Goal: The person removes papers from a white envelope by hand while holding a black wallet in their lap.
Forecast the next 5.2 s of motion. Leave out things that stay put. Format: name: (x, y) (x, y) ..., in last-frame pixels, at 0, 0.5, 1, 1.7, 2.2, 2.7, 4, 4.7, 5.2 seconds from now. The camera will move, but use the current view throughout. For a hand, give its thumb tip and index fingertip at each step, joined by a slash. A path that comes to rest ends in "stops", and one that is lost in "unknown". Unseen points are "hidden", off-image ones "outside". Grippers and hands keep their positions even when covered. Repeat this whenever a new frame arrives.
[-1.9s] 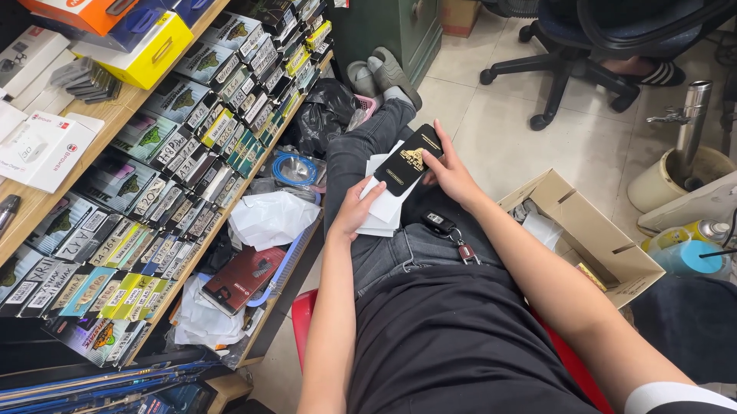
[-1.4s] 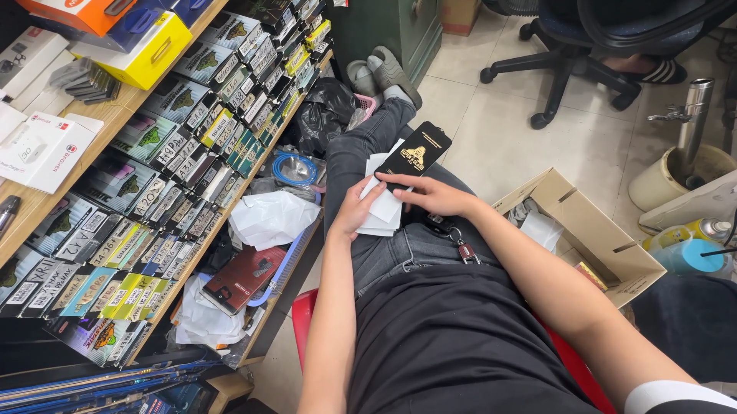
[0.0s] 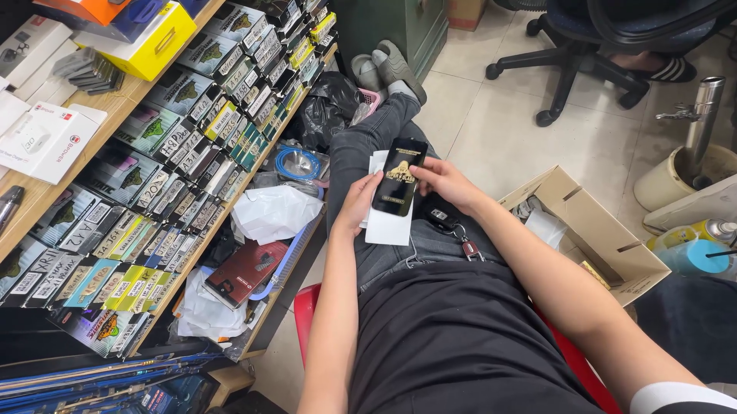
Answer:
stack of white paper sleeves: (375, 173) (383, 164) (381, 165) (380, 165) (387, 161) (385, 187) (388, 190) (384, 195) (378, 198)
black screen protector with gold logo: (400, 176) (435, 133) (417, 156) (407, 162) hidden hidden hidden hidden hidden
white paper sleeve: (389, 219) (391, 207) (390, 212) (390, 211) (388, 211) (485, 129) hidden hidden hidden
left hand: (382, 172)/(393, 175) (393, 177)/(398, 179) (393, 177)/(398, 184) (392, 177)/(395, 187) (389, 174)/(394, 182) (373, 169)/(395, 177) (379, 172)/(400, 180) (389, 187)/(395, 174) (397, 182)/(396, 173)
right hand: (409, 168)/(407, 172) (445, 135)/(444, 137) (428, 153)/(424, 157) (419, 166)/(415, 150) (405, 184)/(402, 171) (521, 131)/(530, 116) (539, 219)/(539, 217) (406, 158)/(411, 149) (418, 148)/(412, 152)

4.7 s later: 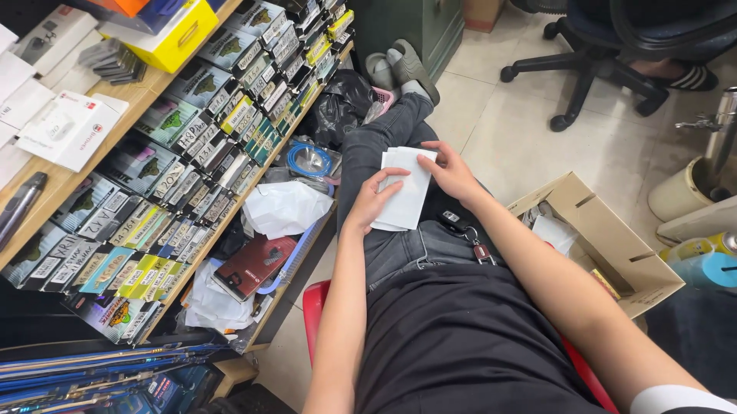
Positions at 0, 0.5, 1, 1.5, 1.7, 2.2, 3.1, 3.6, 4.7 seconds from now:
black screen protector with gold logo: hidden hidden hidden hidden hidden hidden (437, 133) (470, 123) (423, 152)
left hand: (400, 185)/(407, 172) (409, 181)/(408, 171) (409, 186)/(408, 180) (414, 194)/(411, 182) (414, 195)/(412, 182) (416, 197)/(413, 183) (415, 191)/(413, 179) (410, 185)/(409, 175) (405, 178)/(408, 182)
right hand: (417, 156)/(422, 148) (430, 147)/(424, 151) (437, 139)/(429, 155) (427, 154)/(426, 158) (431, 152)/(431, 158) (437, 144)/(436, 148) (438, 140)/(437, 147) (492, 116)/(486, 129) (440, 139)/(451, 110)

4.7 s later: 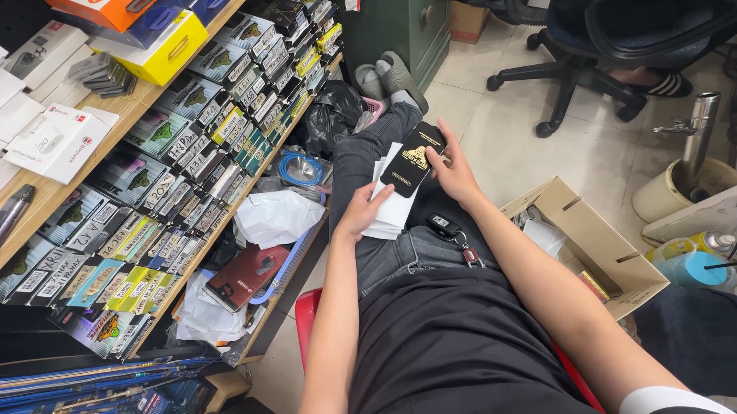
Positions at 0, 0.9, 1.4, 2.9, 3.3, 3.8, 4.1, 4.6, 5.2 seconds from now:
black screen protector with gold logo: (413, 159) (415, 160) (414, 154) (394, 144) (403, 152) (408, 157) (411, 153) (416, 162) (412, 156)
left hand: (396, 185)/(399, 189) (398, 187)/(400, 189) (393, 186)/(395, 189) (378, 177)/(384, 181) (387, 179)/(389, 186) (392, 182)/(394, 188) stops
right hand: (430, 146)/(439, 118) (436, 143)/(439, 120) (394, 186)/(380, 175) (397, 186)/(382, 182) (424, 148)/(409, 141) (408, 167)/(398, 147) (394, 187)/(377, 178) (426, 147)/(429, 123) (399, 176)/(386, 169)

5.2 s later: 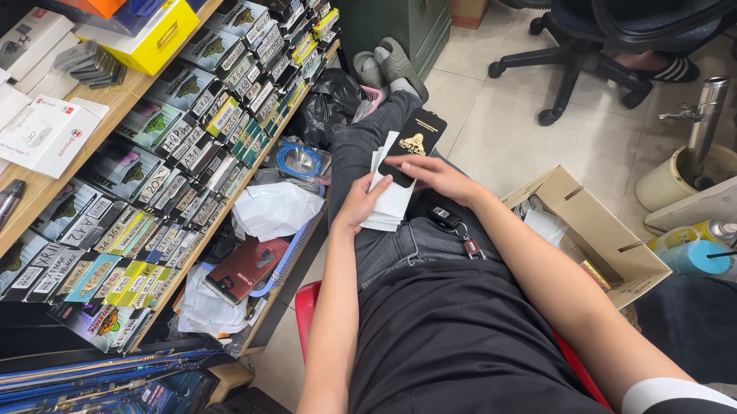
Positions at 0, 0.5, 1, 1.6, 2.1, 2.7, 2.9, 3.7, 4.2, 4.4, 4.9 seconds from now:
black screen protector with gold logo: (412, 146) (409, 147) (395, 137) (412, 150) (411, 147) (413, 145) (413, 145) (395, 138) (403, 143) (409, 147) (404, 142)
left hand: (393, 177)/(396, 180) (392, 173)/(395, 177) (381, 168)/(386, 173) (395, 174)/(397, 181) (392, 175)/(395, 179) (391, 177)/(395, 181) (392, 177)/(395, 179) (380, 169)/(385, 172) (386, 170)/(390, 177) (391, 174)/(393, 180) (386, 172)/(390, 178)
right hand: (399, 166)/(386, 159) (419, 142)/(416, 121) (400, 180)/(388, 176) (429, 139)/(429, 115) (408, 158)/(393, 152) (395, 176)/(381, 160) (395, 179)/(380, 168) (396, 183)/(381, 174) (423, 140)/(416, 125) (430, 137)/(435, 111) (399, 186)/(382, 170)

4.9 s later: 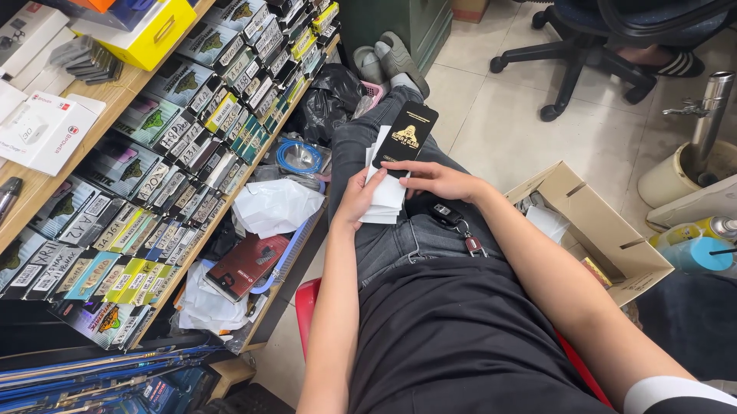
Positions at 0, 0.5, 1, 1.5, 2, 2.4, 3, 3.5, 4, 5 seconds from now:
stack of white paper sleeves: (383, 197) (388, 201) (388, 200) (388, 199) (375, 171) (384, 157) (380, 160) (378, 158) (378, 152) (392, 183)
black screen protector with gold logo: (405, 138) (415, 148) (414, 145) (413, 140) (402, 158) (439, 121) (417, 139) (412, 146) hidden hidden
white paper sleeve: (388, 189) (395, 192) (395, 191) (395, 190) (394, 207) (395, 196) (395, 199) (392, 198) (389, 195) (537, 155)
right hand: (400, 182)/(383, 166) (421, 139)/(423, 109) (410, 146)/(408, 119) (417, 141)/(418, 138) (403, 157)/(401, 149) (446, 122)/(447, 123) (425, 136)/(421, 139) (423, 142)/(428, 120) (406, 164)/(401, 153) (561, 156)/(581, 136)

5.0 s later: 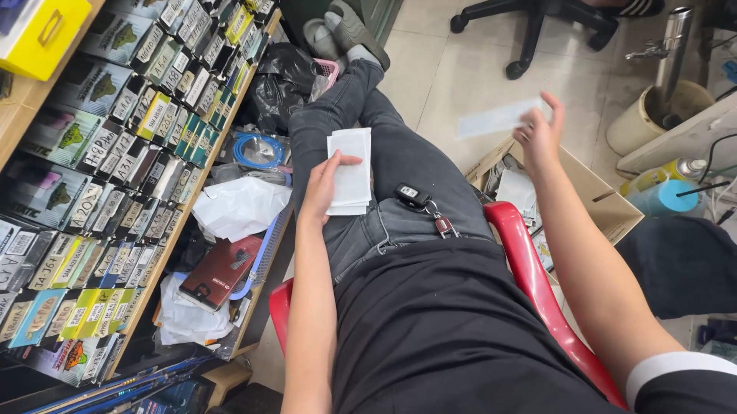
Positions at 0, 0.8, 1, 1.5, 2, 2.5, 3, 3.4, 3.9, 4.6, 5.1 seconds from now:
stack of white paper sleeves: (350, 171) (353, 175) (350, 175) (348, 174) (344, 186) stops
black screen protector with gold logo: hidden hidden hidden hidden hidden hidden (386, 119) (383, 108) (403, 102) (370, 132) (369, 132)
white paper sleeve: hidden hidden hidden hidden (365, 168) (365, 158) (366, 162) (361, 159) (354, 157) (351, 175) (350, 174)
left hand: (338, 152)/(362, 161) (342, 154)/(363, 163) (340, 154)/(361, 161) (348, 166)/(354, 147) (354, 163)/(346, 139) (362, 170)/(360, 157) (365, 170)/(363, 159) (359, 165)/(357, 152) (354, 161)/(358, 159) stops
right hand: (524, 117)/(542, 94) (517, 207)/(524, 206) (502, 188)/(502, 187) (396, 103)/(393, 103) (381, 137)/(379, 120) (393, 116)/(387, 126) (392, 115)/(392, 122) (386, 118)/(388, 127) (421, 89)/(421, 101) (375, 133)/(363, 104) (365, 142)/(351, 119)

